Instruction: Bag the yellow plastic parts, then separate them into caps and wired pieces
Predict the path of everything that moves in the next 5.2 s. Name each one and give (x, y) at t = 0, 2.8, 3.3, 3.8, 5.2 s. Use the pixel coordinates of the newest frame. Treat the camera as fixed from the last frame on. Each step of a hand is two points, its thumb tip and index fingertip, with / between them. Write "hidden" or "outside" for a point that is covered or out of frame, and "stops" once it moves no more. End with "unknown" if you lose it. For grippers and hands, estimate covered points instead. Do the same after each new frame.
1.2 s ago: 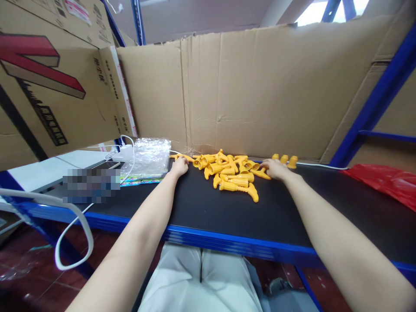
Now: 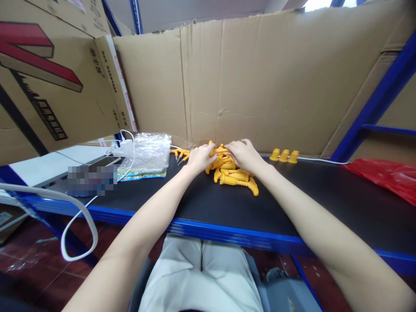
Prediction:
yellow T-handle wired piece: (213, 149) (185, 153) (184, 153) stops
yellow T-handle wired piece: hidden (242, 156) (242, 152) (213, 142) (209, 151)
yellow plastic cap: (229, 151) (268, 154) stops
yellow plastic cap: hidden hidden (254, 153) (234, 145) (230, 152)
left hand: (217, 155)/(216, 149) (187, 157)/(186, 153) (192, 153)/(192, 148) (216, 151)/(217, 136) (210, 156)/(211, 147)
right hand: (229, 153)/(226, 151) (251, 160)/(252, 157) (256, 155)/(253, 150) (240, 149)/(232, 140) (231, 154)/(228, 151)

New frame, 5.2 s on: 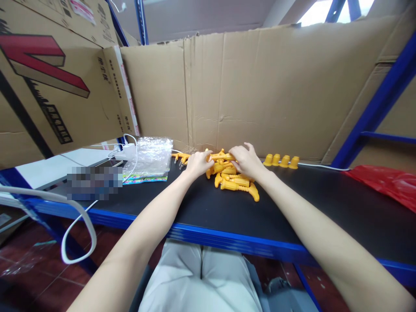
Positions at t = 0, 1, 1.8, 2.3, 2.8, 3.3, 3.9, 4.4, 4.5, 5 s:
yellow T-handle wired piece: (211, 156) (185, 153) (186, 154) (186, 153) (184, 152) stops
yellow T-handle wired piece: hidden hidden hidden hidden hidden (242, 161) (242, 161) (247, 154) (246, 148) (208, 147)
yellow plastic cap: (231, 157) (298, 167) (279, 162) (276, 163) (268, 162) (267, 162) hidden hidden hidden hidden
yellow plastic cap: hidden (252, 165) (252, 165) (252, 165) (252, 165) (252, 165) (251, 163) (258, 157) (258, 153) (228, 151)
left hand: (211, 160)/(212, 152) (191, 158)/(191, 154) stops
right hand: (232, 159)/(229, 156) (300, 172)/(302, 171) (281, 169)/(280, 166) (278, 166)/(276, 157) (272, 166)/(270, 156) (272, 160)/(268, 154) (250, 166)/(250, 162) (257, 159)/(252, 155) (258, 155)/(253, 150) (233, 155)/(224, 149)

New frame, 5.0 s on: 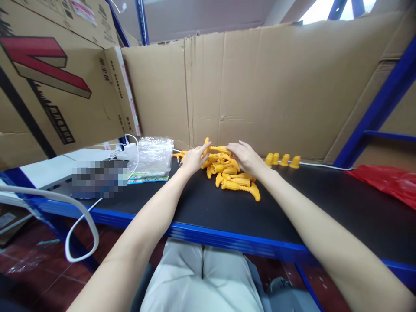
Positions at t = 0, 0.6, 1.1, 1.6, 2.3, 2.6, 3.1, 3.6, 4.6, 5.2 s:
yellow T-handle wired piece: (209, 146) (213, 151) (212, 157) (211, 160) (213, 156) (214, 158) (212, 157) (219, 158) (192, 152) (189, 150)
yellow plastic cap: (229, 151) (232, 154) (227, 155) (226, 154) (228, 155) (229, 154) (228, 156) (232, 152) (283, 161) (273, 160)
left hand: (208, 154)/(211, 142) (213, 157)/(216, 152) (214, 164)/(212, 162) (214, 165)/(210, 164) (216, 162)/(217, 157) (220, 163)/(216, 163) (218, 161)/(216, 159) (221, 160)/(222, 162) (195, 153)/(196, 150) (194, 151)/(189, 149)
right hand: (234, 155)/(225, 149) (231, 155)/(228, 152) (230, 157)/(226, 157) (230, 155)/(225, 156) (232, 156)/(227, 156) (232, 153)/(228, 154) (230, 160)/(227, 156) (238, 150)/(232, 151) (280, 167)/(283, 168) (275, 163)/(270, 153)

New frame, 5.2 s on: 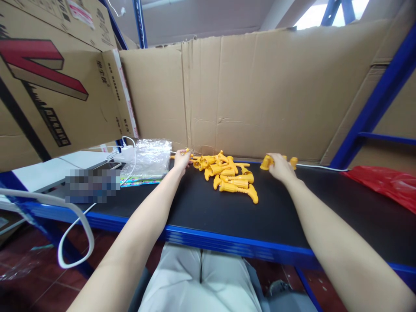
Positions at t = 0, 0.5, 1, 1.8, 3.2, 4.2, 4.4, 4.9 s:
yellow T-handle wired piece: hidden hidden hidden hidden (197, 162) (201, 160) (199, 155) (227, 143)
left hand: (191, 153)/(187, 151) (193, 160)/(190, 152) (191, 165)/(189, 157) (187, 164)/(186, 157) (185, 162)/(186, 160) (201, 159)/(195, 161) (197, 151)/(194, 157) (219, 144)/(218, 155)
right hand: (272, 165)/(267, 155) (272, 168)/(267, 164) (265, 164)/(259, 162) (262, 166)/(256, 166) (250, 164)/(246, 162) (250, 165)/(245, 164) (251, 163)/(246, 162) (234, 141)/(227, 147)

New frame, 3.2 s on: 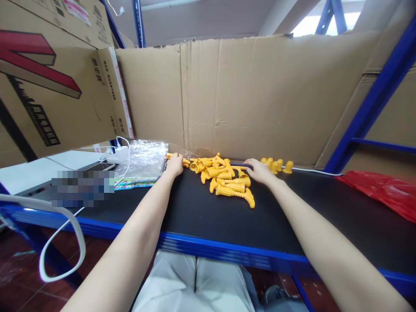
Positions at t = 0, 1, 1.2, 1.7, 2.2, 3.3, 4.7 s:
yellow T-handle wired piece: (194, 165) (198, 162) (196, 157) (224, 146) (222, 142) (211, 155) (205, 157)
left hand: (181, 164)/(183, 162) (198, 161)/(191, 163) (194, 153)/(190, 159) (216, 146)/(215, 158) (220, 161)/(221, 157) (213, 161)/(213, 156) (205, 162)/(204, 155)
right hand: (246, 167)/(242, 165) (247, 168)/(242, 167) (248, 166)/(242, 165) (231, 144)/(225, 150) (223, 159)/(222, 156) (232, 159)/(226, 159) (240, 158)/(232, 155)

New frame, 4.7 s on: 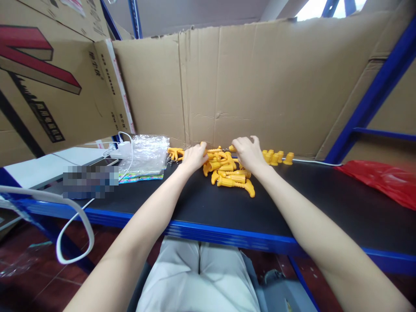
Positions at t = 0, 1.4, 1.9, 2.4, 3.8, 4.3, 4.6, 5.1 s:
yellow T-handle wired piece: (207, 150) (187, 153) (189, 155) (180, 152) (188, 154) (186, 154) (177, 153) (177, 153)
yellow T-handle wired piece: hidden (240, 161) (240, 161) (240, 161) (231, 137) (227, 139) (212, 144) (206, 144)
yellow plastic cap: (233, 149) (286, 159) stops
yellow plastic cap: hidden hidden hidden hidden (238, 152) (236, 150) (226, 155) (222, 154)
left hand: (206, 155)/(205, 148) (193, 156)/(193, 155) (192, 164)/(194, 163) (208, 154)/(206, 159) (191, 165)/(191, 162) (192, 160)/(192, 156) (213, 157)/(218, 143) (203, 150)/(210, 138)
right hand: (241, 150)/(233, 147) (285, 166)/(288, 163) (281, 167)/(278, 165) (250, 153)/(246, 152) (233, 146)/(234, 151) (232, 145)/(235, 154) (223, 154)/(224, 154) (217, 154)/(216, 158)

